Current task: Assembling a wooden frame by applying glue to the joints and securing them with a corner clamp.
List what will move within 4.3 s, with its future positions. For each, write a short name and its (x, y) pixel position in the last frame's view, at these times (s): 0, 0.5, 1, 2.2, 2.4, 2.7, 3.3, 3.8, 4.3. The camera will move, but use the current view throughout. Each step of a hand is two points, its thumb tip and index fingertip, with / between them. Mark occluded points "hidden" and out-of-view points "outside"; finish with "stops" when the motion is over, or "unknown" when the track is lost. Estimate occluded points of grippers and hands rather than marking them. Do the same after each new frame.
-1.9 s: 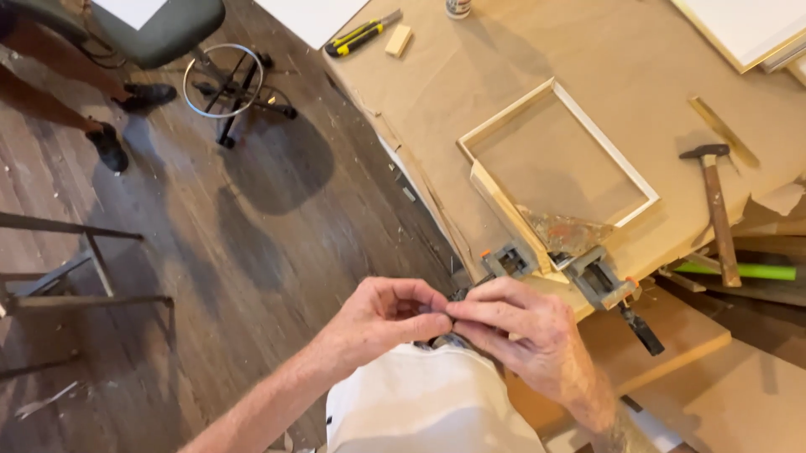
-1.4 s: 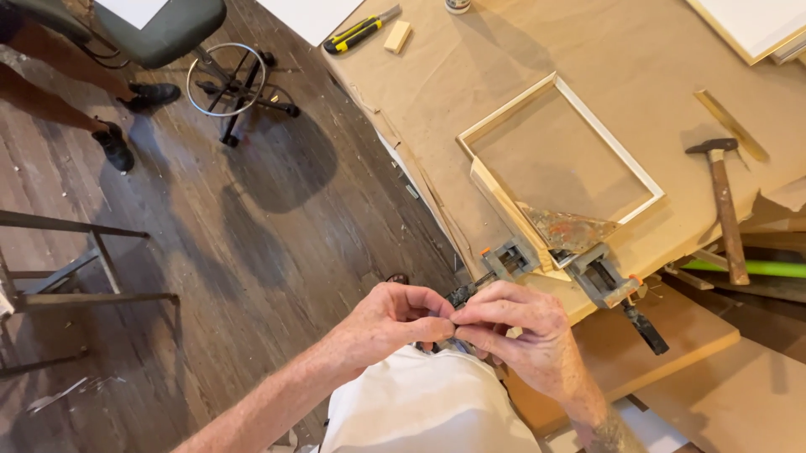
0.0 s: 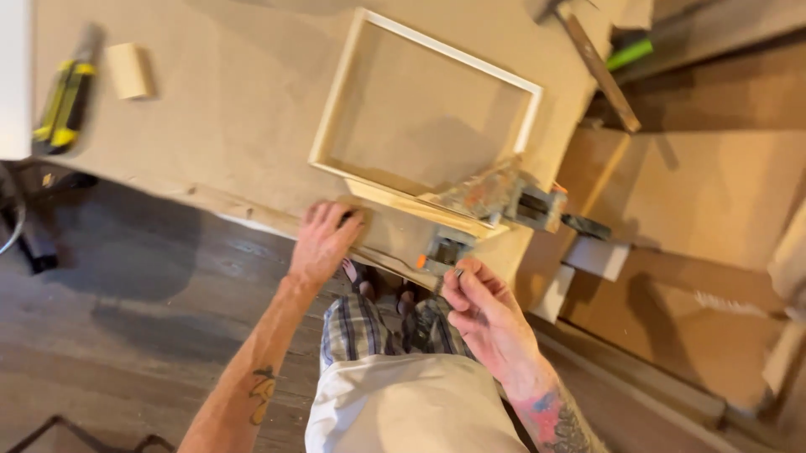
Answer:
wooden-handled hammer: (592, 60) (592, 60) (592, 60) (592, 60) (592, 60) (592, 60) (620, 92) (676, 244) (546, 273)
small nail: (458, 274) (530, 242) (501, 225) (501, 220) (501, 220) (501, 220) hidden hidden hidden
left hand: (360, 225)/(362, 211) (468, 244)/(469, 240) (492, 221)/(491, 225) (493, 216)/(494, 223) (494, 215)/(495, 223) (497, 215)/(496, 223) (489, 215)/(493, 227) (490, 222)/(490, 226) (490, 223)/(491, 233)
right hand: (464, 278)/(460, 274) (530, 248)/(530, 240) (512, 221)/(508, 218) (507, 222)/(503, 215) (505, 221)/(502, 216) (505, 223)/(502, 216) (609, 90)/(621, 89) (678, 287)/(661, 266) (563, 328)/(564, 293)

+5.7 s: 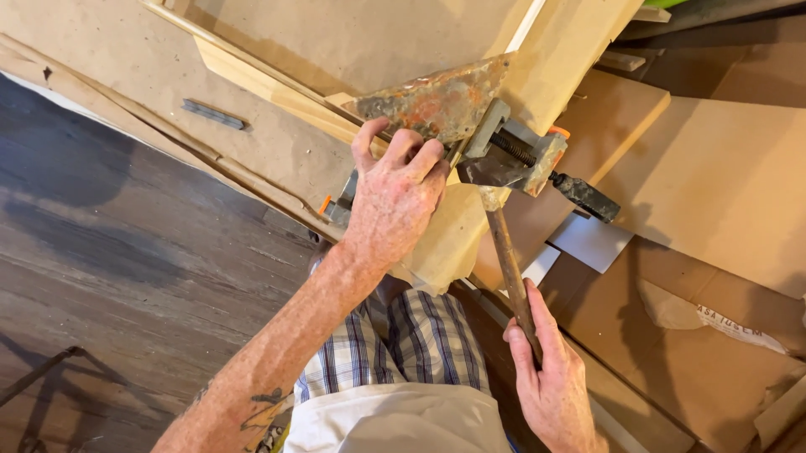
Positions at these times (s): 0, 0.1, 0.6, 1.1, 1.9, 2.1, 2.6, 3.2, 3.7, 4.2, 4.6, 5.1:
wooden-handled hammer: (506, 255) (506, 257) (506, 257) (503, 256) (512, 259) (515, 260) (530, 268) (697, 334) (586, 379) (507, 265) (477, 261) (542, 270)
left hand: (432, 156)/(436, 169) (436, 156)/(437, 168) (434, 152)/(433, 169) (432, 153)/(432, 169) (427, 153)/(429, 172) (424, 157)/(434, 167) (415, 156)/(395, 172) (423, 199)/(447, 96) (422, 196)/(449, 95) (421, 197)/(444, 94) (424, 202)/(450, 97) (419, 196)/(443, 97)
right hand: (516, 335)/(530, 286) (515, 337)/(530, 289) (516, 338)/(529, 290) (513, 335)/(527, 286) (520, 339)/(537, 288) (525, 344)/(540, 296) (538, 356)/(550, 310) (624, 432)/(620, 418) outside/(540, 430) (493, 346)/(485, 338) (478, 340)/(478, 344) (514, 356)/(505, 346)

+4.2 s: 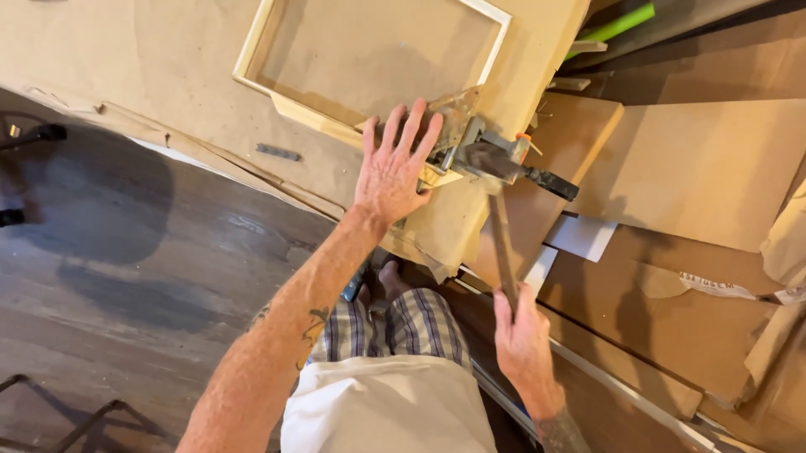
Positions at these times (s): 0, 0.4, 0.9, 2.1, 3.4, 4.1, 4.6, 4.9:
wooden-handled hammer: (500, 229) (479, 232) (525, 228) (477, 231) outside outside stops
black clamp screw handle: (553, 184) (553, 184) (553, 184) (553, 184) (553, 184) (537, 175) stops
left hand: (430, 195)/(438, 116) (433, 198)/(442, 118) (429, 194)/(438, 118) (432, 195)/(438, 117) (412, 249)/(394, 267) (389, 251)/(372, 276) (387, 255)/(377, 271) (396, 258)/(380, 287)
right hand: (499, 295)/(494, 295) (488, 295)/(490, 302) (516, 299)/(509, 297) (483, 289)/(484, 303) (587, 25)/(601, 19) (524, 191)/(544, 195) (527, 192)/(541, 200) (535, 182)/(553, 182)

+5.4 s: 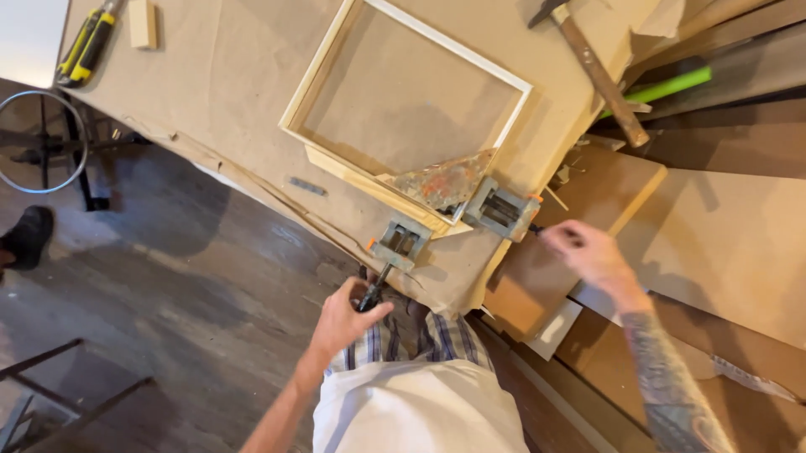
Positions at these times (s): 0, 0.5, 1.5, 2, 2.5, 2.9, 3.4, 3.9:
paint-stained triangular metal plate: (442, 181) (442, 181) (442, 181) (442, 181) (442, 181) (451, 172) (416, 104) (399, 97)
black clamp screw handle: (370, 297) (364, 315) (360, 314) (361, 314) (361, 309) stops
left hand: (390, 308)/(369, 291) (354, 300)/(376, 327) (376, 318)/(355, 304) (354, 299)/(366, 331) (422, 215)/(390, 165) (450, 214)/(428, 128) (415, 153)/(390, 65) (290, 144)/(265, 146)
right hand: (542, 235)/(549, 234) (564, 252)/(567, 240) (605, 231)/(563, 263) (566, 267)/(577, 246) (578, 261)/(592, 238) (578, 262)/(592, 243) (594, 220)/(599, 204) (480, 63)/(484, 33)

